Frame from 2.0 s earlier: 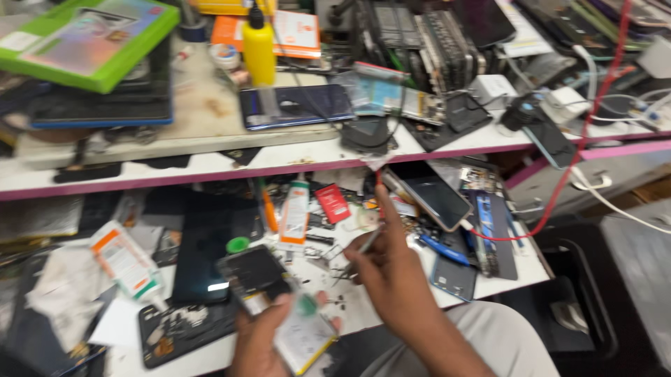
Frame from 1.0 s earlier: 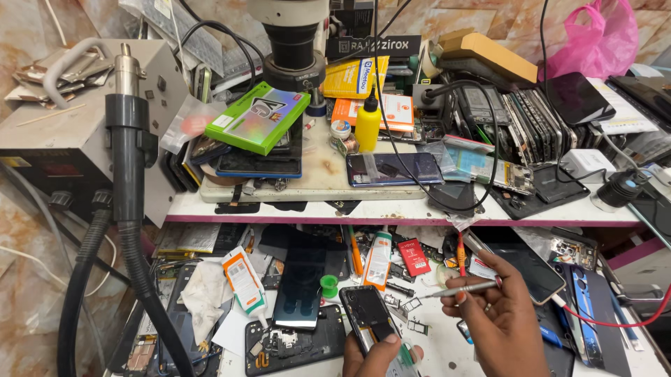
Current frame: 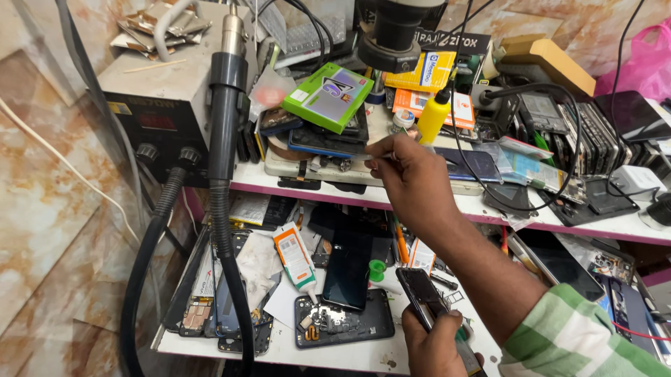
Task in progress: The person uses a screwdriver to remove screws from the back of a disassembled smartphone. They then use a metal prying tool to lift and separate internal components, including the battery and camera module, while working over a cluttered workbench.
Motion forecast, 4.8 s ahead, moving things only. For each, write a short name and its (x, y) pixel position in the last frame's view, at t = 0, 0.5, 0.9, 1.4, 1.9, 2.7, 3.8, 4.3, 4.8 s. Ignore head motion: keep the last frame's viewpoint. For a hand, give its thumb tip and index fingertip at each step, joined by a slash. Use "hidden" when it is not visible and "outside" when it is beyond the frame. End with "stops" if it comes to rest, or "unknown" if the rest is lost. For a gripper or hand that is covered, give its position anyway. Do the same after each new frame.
opened black smartphone with exposed battery: (440, 324) (442, 323) (443, 322) (442, 322) (434, 311) (433, 302) (450, 306) (475, 307) (470, 306)
silver precision screwdriver with red cap: (375, 158) (372, 150) (372, 157) (371, 159) (504, 216) (495, 272) (532, 279) (543, 287) (540, 292)
left hand: (455, 316)/(433, 300) (453, 308)/(434, 298) (455, 308)/(433, 298) (453, 308)/(432, 297) (441, 296)/(424, 282) (437, 285)/(423, 266) (457, 310)/(406, 266) (491, 308)/(488, 298) (486, 306)/(487, 302)
right hand: (375, 160)/(373, 154) (368, 154)/(372, 149) (368, 164)/(366, 156) (366, 164)/(364, 158) (502, 227)/(504, 212) (504, 273)/(508, 253) (543, 277)/(548, 257) (561, 285)/(557, 263) (556, 290)/(555, 268)

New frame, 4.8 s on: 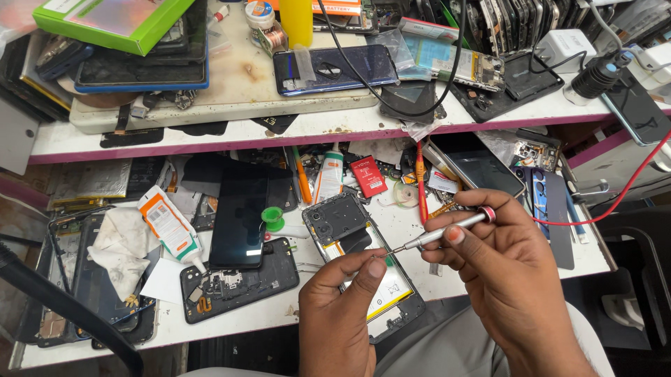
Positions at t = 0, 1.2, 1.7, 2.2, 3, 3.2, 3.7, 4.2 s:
opened black smartphone with exposed battery: (362, 266) (365, 263) (365, 267) (400, 286) (407, 292) (403, 294) (403, 300) (408, 308)
silver precision screwdriver with red cap: (442, 232) (465, 239) (473, 239) (466, 234) (449, 242) (432, 255) stops
left hand: (378, 264)/(383, 256) (399, 278)/(399, 269) (399, 278)/(399, 267) (428, 305)/(427, 296) (436, 313)/(432, 307) (428, 312)/(426, 304) (423, 316)/(422, 302) (427, 321)/(427, 303)
right hand: (459, 229)/(461, 199) (444, 254)/(530, 181) (452, 252)/(536, 180) (447, 247)/(533, 183) (427, 256)/(500, 196) (427, 270)/(471, 217) (423, 273)/(451, 243) (418, 271)/(445, 223)

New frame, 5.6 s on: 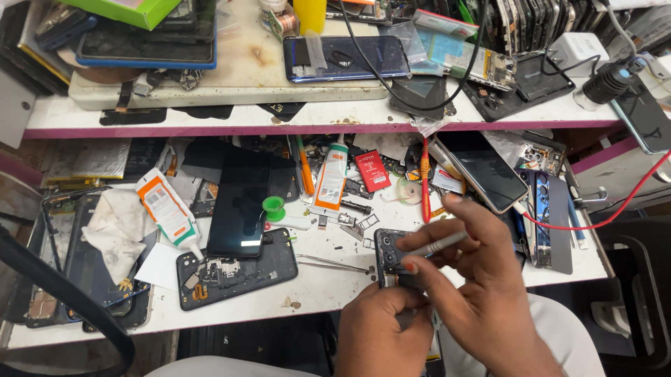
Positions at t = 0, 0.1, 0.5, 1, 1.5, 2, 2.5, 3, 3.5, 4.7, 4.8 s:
opened black smartphone with exposed battery: (408, 305) (409, 296) (385, 272) (384, 271) (383, 271) (388, 274) (393, 276) (388, 283) (384, 286) (380, 274) (380, 273)
silver precision screwdriver with red cap: (434, 246) (443, 240) (484, 247) (487, 247) (483, 247) (499, 237) (485, 234) (468, 239) (460, 233) (475, 228) (485, 232)
left hand: (427, 308)/(426, 295) (426, 302)/(424, 287) (407, 276)/(407, 258) (405, 276)/(403, 258) (406, 276)/(404, 259) (410, 279)/(408, 264) (416, 287)/(415, 269) (412, 287)/(411, 269) (406, 287)/(404, 271) (402, 277)/(399, 261) (402, 275)/(399, 259)
right hand: (414, 268)/(448, 203) (427, 257)/(490, 182) (465, 252)/(549, 211) (466, 251)/(546, 214) (463, 248)/(542, 211) (479, 236)/(574, 203) (464, 236)/(545, 210) (450, 251)/(498, 223) (451, 243)/(479, 217) (458, 233)/(526, 178) (465, 237)/(538, 183)

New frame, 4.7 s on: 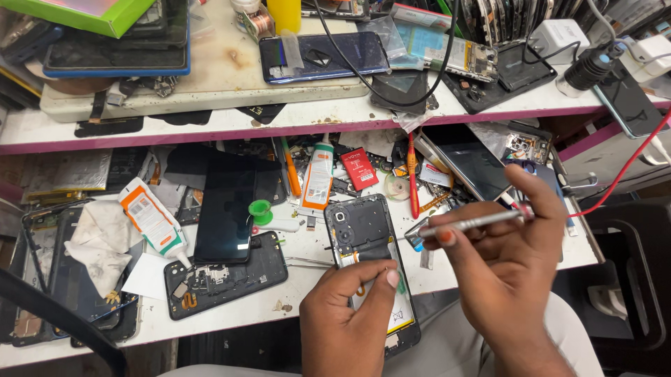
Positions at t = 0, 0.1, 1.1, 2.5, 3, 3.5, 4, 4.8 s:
opened black smartphone with exposed battery: (371, 274) (371, 273) (374, 271) (387, 282) (390, 284) (389, 286) (392, 290) (391, 296)
silver precision screwdriver with red cap: (462, 225) (472, 229) (468, 238) (491, 221) (488, 220) (484, 220) (481, 216) (472, 214)
left hand: (393, 277)/(390, 261) (392, 275)/(389, 258) (406, 281)/(397, 255) (408, 292)/(409, 266) (409, 295)/(413, 271) (407, 295)/(412, 271) (407, 299)/(415, 278) (406, 305)/(413, 285)
right hand: (446, 231)/(510, 174) (452, 235)/(522, 178) (459, 236)/(504, 184) (471, 225)/(547, 186) (466, 224)/(540, 183) (464, 224)/(534, 186) (466, 219)/(511, 188) (460, 208)/(491, 185)

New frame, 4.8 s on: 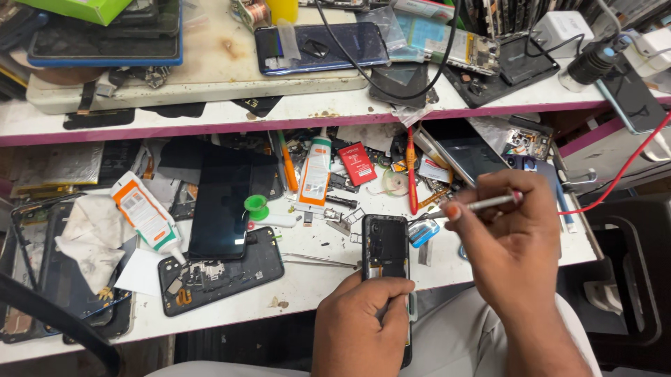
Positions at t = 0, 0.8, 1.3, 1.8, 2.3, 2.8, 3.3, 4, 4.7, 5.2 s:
opened black smartphone with exposed battery: (387, 291) (385, 292) (294, 251) (251, 250) (250, 252) (253, 253) (252, 248) (262, 246) (299, 254) (342, 262)
silver precision screwdriver with red cap: (469, 207) (463, 209) (421, 210) (398, 219) (380, 227) (378, 232) (384, 229) (384, 227) (452, 211) (455, 230)
left hand: (401, 300)/(408, 280) (399, 302)/(406, 281) (321, 250)/(317, 232) (260, 245)/(260, 228) (250, 249)/(257, 232) (251, 252)/(261, 234) (270, 242)/(269, 231) (278, 240)/(277, 221) (321, 253)/(323, 243) (378, 266)/(371, 247)
right hand: (456, 201)/(488, 177) (451, 205)/(477, 185) (427, 210)/(435, 189) (404, 221)/(408, 207) (388, 231)/(392, 215) (385, 232)/(389, 216) (390, 226)/(393, 211) (390, 226)/(392, 210) (465, 207)/(477, 188) (480, 226)/(487, 200)

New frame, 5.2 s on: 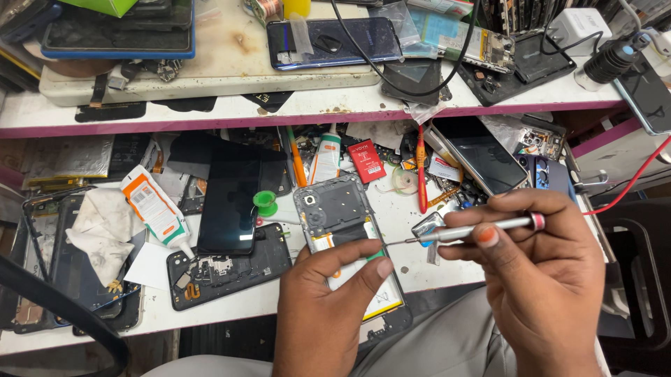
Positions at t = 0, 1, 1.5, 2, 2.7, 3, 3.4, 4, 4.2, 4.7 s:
opened black smartphone with exposed battery: (351, 260) (367, 268) (368, 269) (373, 272) (388, 286) (381, 289) (383, 292) stops
silver precision screwdriver with red cap: (468, 231) (472, 234) (465, 235) (478, 233) (460, 240) (437, 250) (442, 244) (453, 243) (449, 239) (443, 245)
left hand: (388, 265)/(381, 246) (397, 273)/(395, 259) (398, 274)/(396, 260) (402, 279)/(402, 262) (415, 297)/(417, 281) (408, 298)/(407, 280) (407, 298)/(408, 281) stops
right hand: (493, 228)/(501, 202) (451, 252)/(555, 171) (444, 251)/(527, 175) (452, 244)/(547, 175) (429, 249)/(522, 195) (426, 268)/(468, 220) (437, 252)/(466, 220) (443, 243)/(474, 219) (441, 247)/(469, 217) (426, 251)/(455, 217)

